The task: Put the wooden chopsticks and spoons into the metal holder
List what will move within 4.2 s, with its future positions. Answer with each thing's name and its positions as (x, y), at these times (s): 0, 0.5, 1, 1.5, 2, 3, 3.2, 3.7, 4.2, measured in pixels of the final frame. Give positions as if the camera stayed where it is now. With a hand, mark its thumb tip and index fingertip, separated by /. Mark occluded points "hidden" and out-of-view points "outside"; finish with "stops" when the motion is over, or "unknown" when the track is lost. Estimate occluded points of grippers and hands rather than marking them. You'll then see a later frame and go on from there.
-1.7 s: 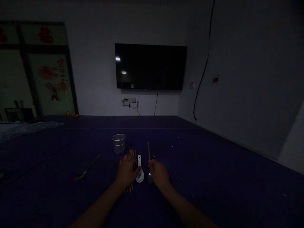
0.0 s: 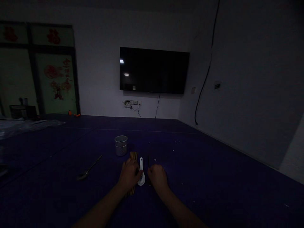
slim metal spoon: (149, 165) (148, 166) (149, 169) (151, 172) stops
larger metal spoon: (89, 169) (89, 169) (89, 169) (88, 170) (88, 171) (135, 158) (141, 159) (145, 162) (159, 159)
left hand: (140, 171)/(139, 173) (141, 170)/(139, 172) (134, 161)/(132, 165) (102, 159)/(103, 159) (101, 159)/(101, 162) (134, 158)/(135, 150) (140, 162)/(140, 154) (144, 166)/(144, 157) (137, 161)/(139, 157)
right hand: (151, 169)/(150, 173) (150, 169)/(150, 174) (150, 165)/(150, 172) (148, 166)/(149, 176) (148, 166)/(148, 177) (145, 166)/(143, 163) (144, 168)/(142, 163) (147, 169)/(143, 168) (159, 160)/(158, 164)

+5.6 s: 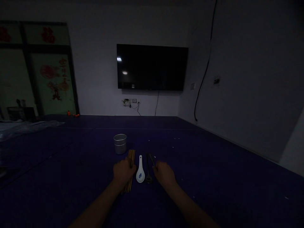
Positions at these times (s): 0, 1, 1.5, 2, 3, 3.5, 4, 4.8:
left hand: (133, 165)/(129, 164) (141, 164)/(135, 166) (139, 169)/(137, 172) (137, 168)/(138, 171) (134, 169)/(135, 168) (134, 169)/(135, 168) (134, 169)/(135, 168) (138, 166)/(138, 167)
right hand: (155, 167)/(156, 169) (155, 165)/(154, 166) (156, 168)/(158, 171) (154, 168)/(156, 171) (151, 176)/(148, 174) (148, 174)/(145, 173) (145, 173)/(142, 172) (157, 173)/(151, 168)

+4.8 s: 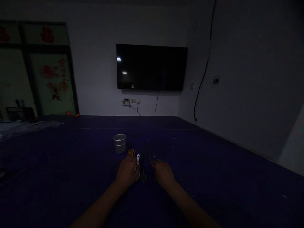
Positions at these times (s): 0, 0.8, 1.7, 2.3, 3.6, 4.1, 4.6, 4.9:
round metal holder: (120, 144) (120, 144) (120, 143) (118, 144) (169, 151) (167, 152) stops
left hand: (137, 166)/(137, 167) (143, 169)/(142, 170) (119, 151)/(121, 140) (118, 149)/(121, 146) (130, 157)/(129, 159) (132, 162)/(126, 160) stops
right hand: (156, 172)/(151, 168) (153, 170)/(147, 167) (153, 168)/(146, 163) (153, 166)/(145, 162) (162, 153)/(174, 147) (161, 155)/(170, 148) (161, 154)/(174, 145) (160, 154)/(177, 144)

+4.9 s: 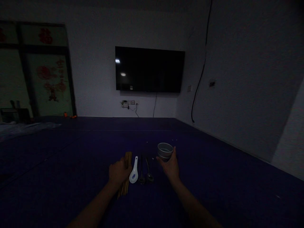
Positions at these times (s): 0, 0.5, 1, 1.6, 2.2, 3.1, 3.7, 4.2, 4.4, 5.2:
left hand: (131, 165)/(125, 165) (130, 165)/(124, 165) (130, 164)/(124, 163) (126, 164)/(122, 164) (125, 163)/(123, 164) (124, 163)/(120, 166) stops
right hand: (158, 156)/(175, 146) (149, 161)/(145, 154) (147, 165)/(144, 162) (148, 165)/(145, 164) (147, 166)/(145, 166) (148, 165)/(145, 167) (147, 166)/(145, 167) (147, 166)/(145, 168) (147, 166)/(145, 168) (148, 166)/(146, 171)

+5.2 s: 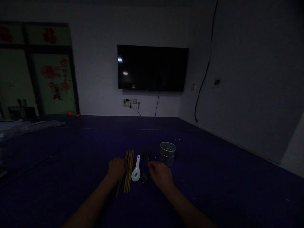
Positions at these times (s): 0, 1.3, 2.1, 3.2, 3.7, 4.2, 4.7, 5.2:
few wooden chopsticks: (123, 173) (125, 163) (143, 175) (160, 154) (171, 139) (175, 129) (180, 133) (179, 137)
left hand: (126, 164)/(123, 167) (128, 155)/(126, 159) (147, 167)/(144, 174) (146, 173)/(145, 175) (138, 161)/(137, 161) (123, 150)/(125, 155) (128, 158)/(128, 161) (128, 161)/(127, 165)
right hand: (150, 165)/(148, 170) (150, 164)/(147, 163) (148, 163)/(148, 172) (160, 151)/(156, 155) (169, 136)/(168, 143) (174, 128)/(174, 131) (180, 131)/(179, 136) (177, 137)/(178, 141)

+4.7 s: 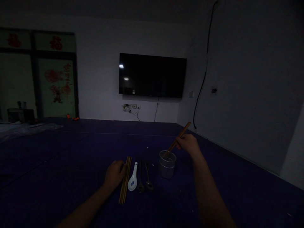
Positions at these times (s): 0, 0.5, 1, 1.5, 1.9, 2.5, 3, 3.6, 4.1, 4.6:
few wooden chopsticks: (177, 141) (176, 145) stops
right hand: (177, 139)/(176, 144) (174, 145)/(175, 149) (173, 149)/(175, 154) (175, 149)/(176, 154) (173, 149)/(174, 153) (174, 147)/(174, 151) (174, 148)/(174, 152) (170, 145)/(172, 152) (172, 146)/(172, 152) (172, 147)/(173, 152)

